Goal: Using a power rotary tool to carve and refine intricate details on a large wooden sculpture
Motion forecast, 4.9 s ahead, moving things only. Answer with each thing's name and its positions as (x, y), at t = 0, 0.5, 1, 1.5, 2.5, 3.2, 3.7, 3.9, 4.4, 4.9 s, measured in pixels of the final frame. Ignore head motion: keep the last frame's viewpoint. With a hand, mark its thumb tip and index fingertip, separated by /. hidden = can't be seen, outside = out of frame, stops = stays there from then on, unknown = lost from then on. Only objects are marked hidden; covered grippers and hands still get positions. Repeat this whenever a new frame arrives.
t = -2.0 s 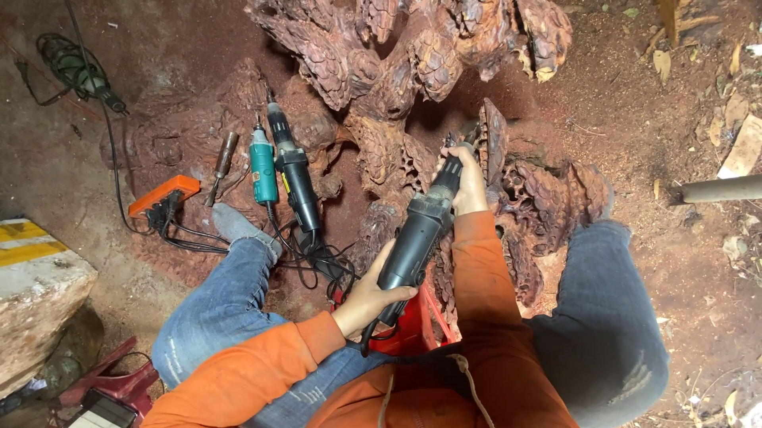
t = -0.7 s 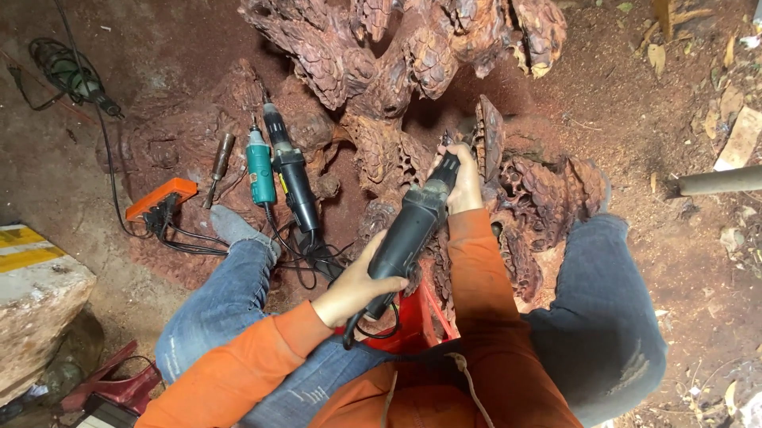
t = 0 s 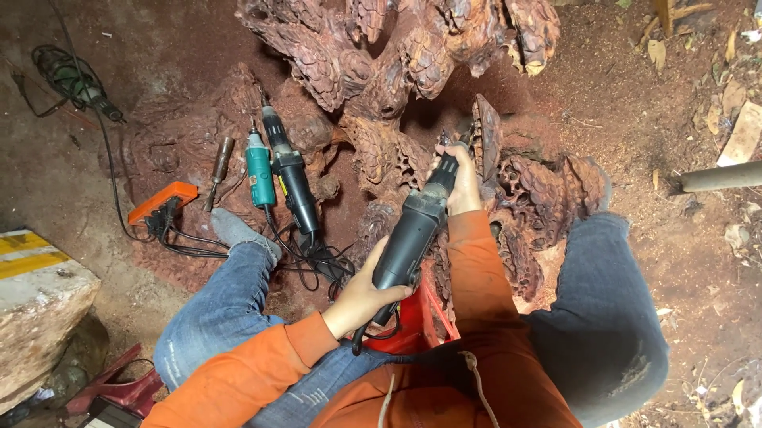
black rotary die grinder: (416, 231) (409, 211) (407, 172) (413, 176) (408, 230) (409, 215) (409, 209) (413, 198) (435, 170) (436, 164)
left hand: (426, 286)/(398, 231) (422, 272)/(397, 212) (433, 236)/(399, 162) (445, 238)/(411, 161) (407, 285)/(385, 230) (411, 271)/(389, 216) (417, 269)/(393, 210) (426, 263)/(398, 202) (438, 238)/(413, 170) (445, 233)/(414, 159)
right hand: (447, 147)/(438, 147) (449, 134)/(439, 134) (455, 113)/(442, 112) (455, 114)/(442, 112) (447, 142)/(440, 141) (451, 131)/(440, 134) (451, 127)/(442, 129) (452, 122)/(445, 123) (471, 112)/(464, 122) (468, 112)/(461, 117)

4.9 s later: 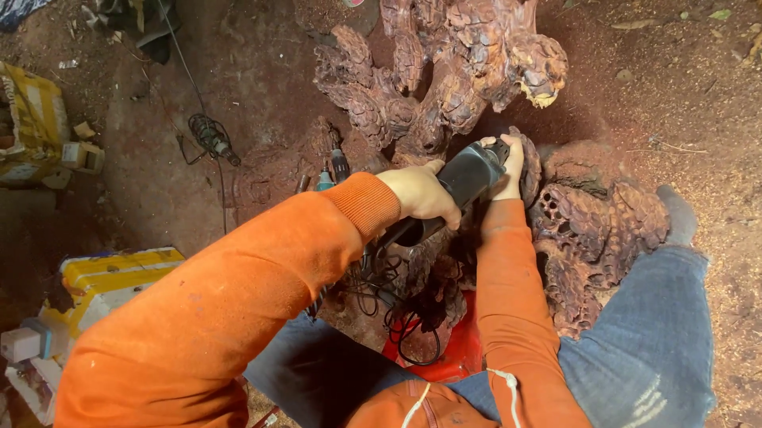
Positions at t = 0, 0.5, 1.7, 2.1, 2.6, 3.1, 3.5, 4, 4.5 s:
black rotary die grinder: (464, 178) (473, 182) (440, 231) (446, 241) stops
left hand: (456, 228)/(436, 169) (465, 235)/(446, 177) (435, 278)/(420, 226) (439, 285)/(425, 236) (442, 286)/(428, 237) (437, 289)/(424, 244) stops
right hand: (503, 135)/(498, 140) (511, 132)/(507, 143) (491, 153)/(488, 159) (492, 163)/(490, 166) (494, 165)/(486, 167) (490, 168)/(483, 169) (484, 171)/(480, 171) stops

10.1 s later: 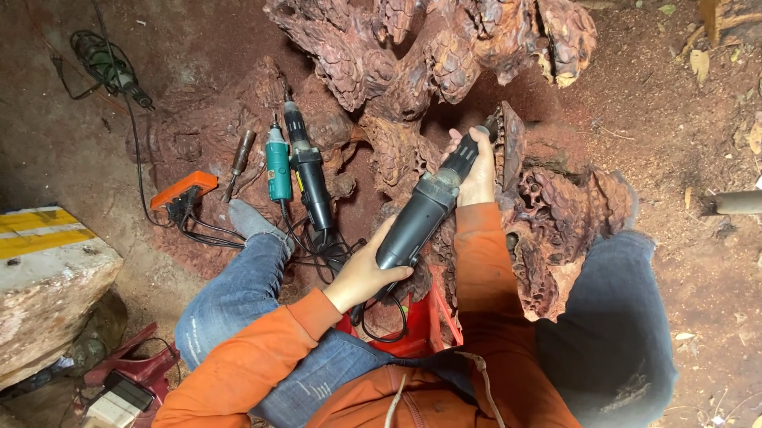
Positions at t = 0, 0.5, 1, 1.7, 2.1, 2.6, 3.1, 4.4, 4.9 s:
black rotary die grinder: (421, 215) (419, 214) (419, 219) (439, 217) (471, 217) (460, 217) (424, 228) stops
left hand: (421, 269)/(403, 212) (415, 267)/(397, 212) (414, 273)/(397, 217) (433, 282)/(420, 208) (485, 283)/(463, 200) (477, 283)/(457, 203) (431, 285)/(410, 224) (420, 282)/(404, 222) (424, 284)/(409, 223)
right hand: (472, 128)/(454, 129) (471, 128)/(454, 128) (471, 133)/(456, 127) (481, 132)/(456, 129) (496, 124)/(461, 121) (493, 127)/(462, 125) (467, 142)/(458, 145) (470, 139)/(456, 139) (476, 140)/(463, 138)

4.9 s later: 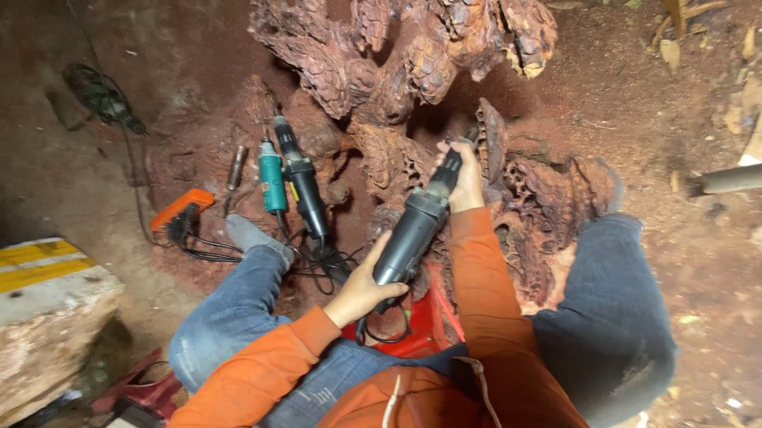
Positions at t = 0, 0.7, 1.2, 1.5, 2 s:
black rotary die grinder: (414, 231) (465, 220) (400, 232) (434, 249) (427, 236)
left hand: (417, 288)/(396, 229) (460, 281)/(454, 230) (395, 295)/(379, 242) (446, 300)/(427, 250) (426, 297)/(405, 238)
right hand: (454, 142)/(442, 142) (494, 159)/(491, 130) (430, 150)/(425, 150) (470, 171)/(460, 169) (454, 151)/(447, 154)

